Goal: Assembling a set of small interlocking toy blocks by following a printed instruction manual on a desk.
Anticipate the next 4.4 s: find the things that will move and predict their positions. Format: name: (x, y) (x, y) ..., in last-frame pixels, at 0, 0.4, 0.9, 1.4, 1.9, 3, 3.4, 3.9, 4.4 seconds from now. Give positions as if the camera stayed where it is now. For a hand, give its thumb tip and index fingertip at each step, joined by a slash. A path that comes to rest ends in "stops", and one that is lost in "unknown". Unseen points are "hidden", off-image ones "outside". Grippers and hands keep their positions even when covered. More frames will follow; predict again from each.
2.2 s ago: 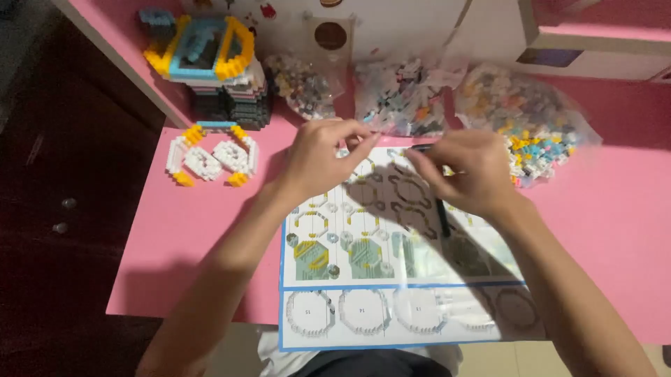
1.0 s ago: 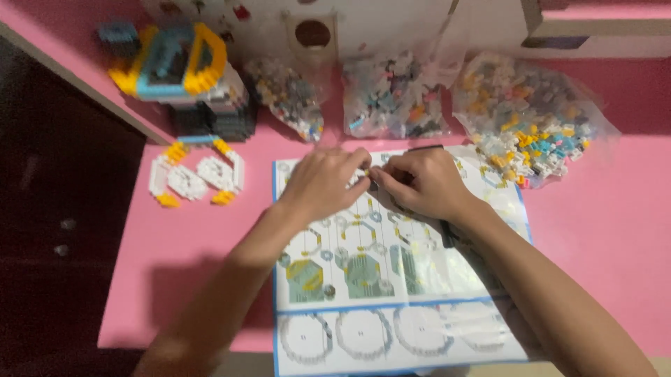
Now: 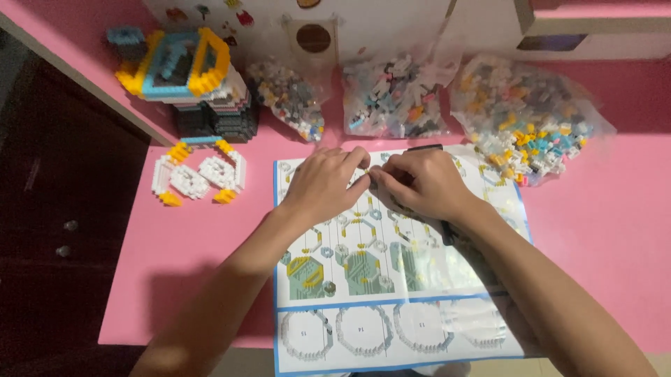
small black toy hammer: (443, 215) (443, 215) (443, 215) (443, 215) (419, 185) (390, 191) (385, 194) (399, 203) (395, 203)
left hand: (369, 175)/(361, 169) (370, 174)/(361, 167) (370, 174)/(360, 168) (367, 179)/(359, 166) (361, 177)/(347, 161) (350, 191)/(348, 182) (317, 155)/(328, 179) (307, 143)/(333, 177) (322, 150)/(334, 181)
right hand: (378, 173)/(383, 177) (377, 172)/(383, 178) (380, 170)/(390, 183) (404, 145)/(413, 144) (405, 179)/(412, 142) (395, 166)/(432, 182) (407, 158)/(423, 174) (406, 164)/(433, 185) (409, 169)/(424, 178)

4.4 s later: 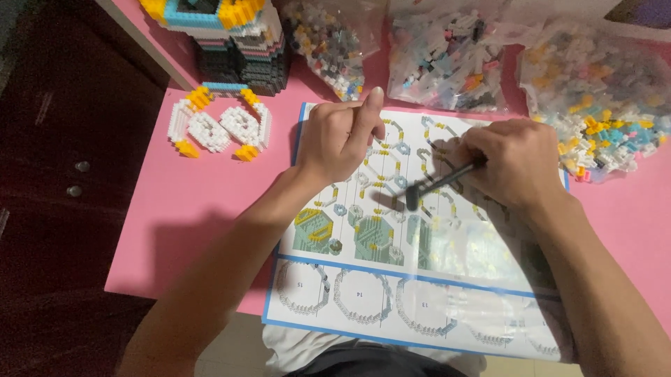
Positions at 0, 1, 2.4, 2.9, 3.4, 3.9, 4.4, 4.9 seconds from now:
small black toy hammer: (449, 177) (448, 151) (437, 149) (436, 152) (452, 128) (455, 169) (452, 151) (437, 160)
left hand: (378, 102)/(379, 145) (431, 181)/(424, 129) (419, 146)/(409, 136) (418, 146)/(390, 150) (383, 103)/(376, 104) (388, 111)/(383, 112) (366, 102)/(361, 106) (379, 98)/(376, 106)
right hand: (463, 149)/(478, 162) (457, 134)/(479, 153) (425, 153)/(428, 144) (427, 155)/(434, 146) (463, 129)/(460, 138) (471, 122)/(478, 165) (463, 118)/(475, 161) (446, 132)/(466, 147)

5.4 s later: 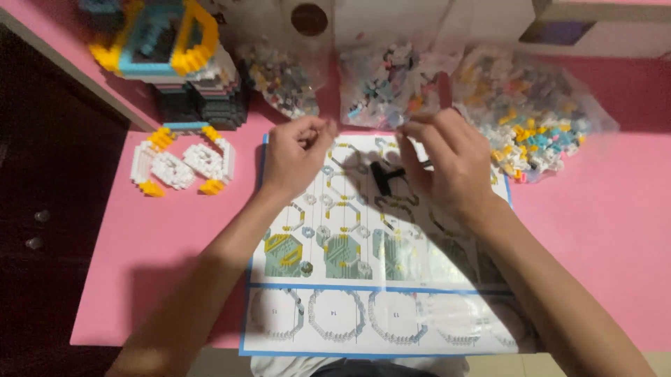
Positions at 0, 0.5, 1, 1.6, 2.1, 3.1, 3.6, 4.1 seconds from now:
tiny light blue block: hidden hidden hidden (382, 85) (370, 152) (398, 129) (378, 150) (365, 163)
left hand: (333, 124)/(334, 136) (340, 128)/(323, 153) (340, 129)/(326, 153) (341, 135)/(332, 154) (339, 138)/(334, 159) (337, 143)/(323, 171) (342, 146)/(343, 153) (359, 163)/(366, 155)
right hand: (403, 135)/(397, 133) (373, 85)/(398, 97) (379, 85)/(405, 99) (388, 82)/(394, 85) (374, 155)/(375, 150) (409, 130)/(408, 129) (391, 146)/(387, 146) (369, 167)/(377, 164)

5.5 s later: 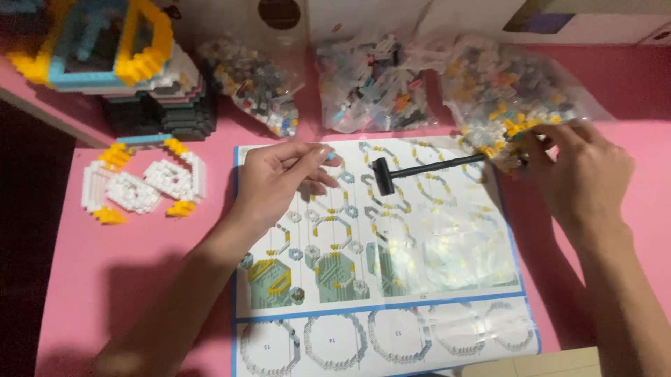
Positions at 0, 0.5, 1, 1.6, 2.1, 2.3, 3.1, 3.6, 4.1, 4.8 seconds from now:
tiny light blue block: (331, 156) (338, 155) (332, 159) (337, 165) (337, 166) (342, 172) stops
tiny light blue block: (517, 137) (405, 170) (356, 167) (367, 155) (352, 171) (351, 172) (353, 176) stops
left hand: (324, 152)/(334, 156) (331, 159)/(339, 157) (325, 156)/(330, 152) (332, 160)/(336, 162) (333, 160)/(334, 156) (336, 166)/(337, 161) stops
right hand: (526, 132)/(536, 126) (406, 187)/(412, 173) (356, 175)/(356, 164) (371, 166)/(369, 149) (362, 177)/(353, 168) (362, 175)/(353, 170) (363, 178)/(357, 175) stops

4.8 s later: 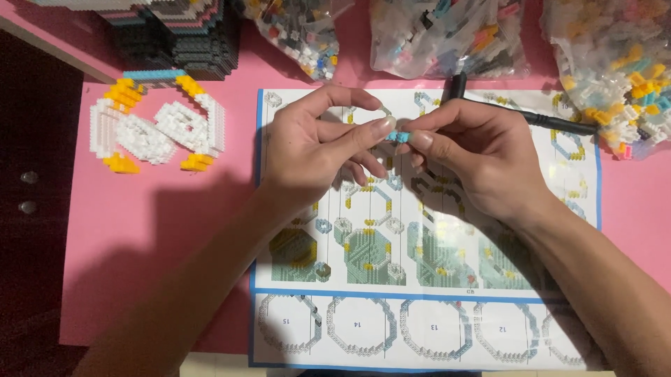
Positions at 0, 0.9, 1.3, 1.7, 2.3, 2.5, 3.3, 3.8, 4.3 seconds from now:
left hand: (388, 128)/(380, 113) (391, 131)/(381, 118) (390, 133)/(381, 119) (393, 132)/(381, 121) (392, 133)/(380, 125) (391, 131)/(379, 120) (395, 142)/(382, 119) (394, 143)/(388, 116) (389, 134)/(387, 103)

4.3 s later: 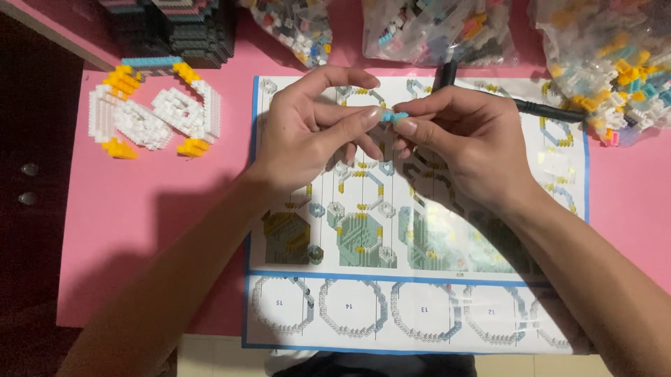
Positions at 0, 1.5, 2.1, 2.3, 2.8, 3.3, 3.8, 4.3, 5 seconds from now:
left hand: (378, 117)/(377, 88) (375, 114)/(353, 103) (377, 116)/(353, 105) (376, 114)/(352, 106) (376, 116)/(352, 107) (377, 118)/(353, 108) (377, 124)/(339, 115) (374, 126)/(332, 123) (374, 115)/(337, 110)

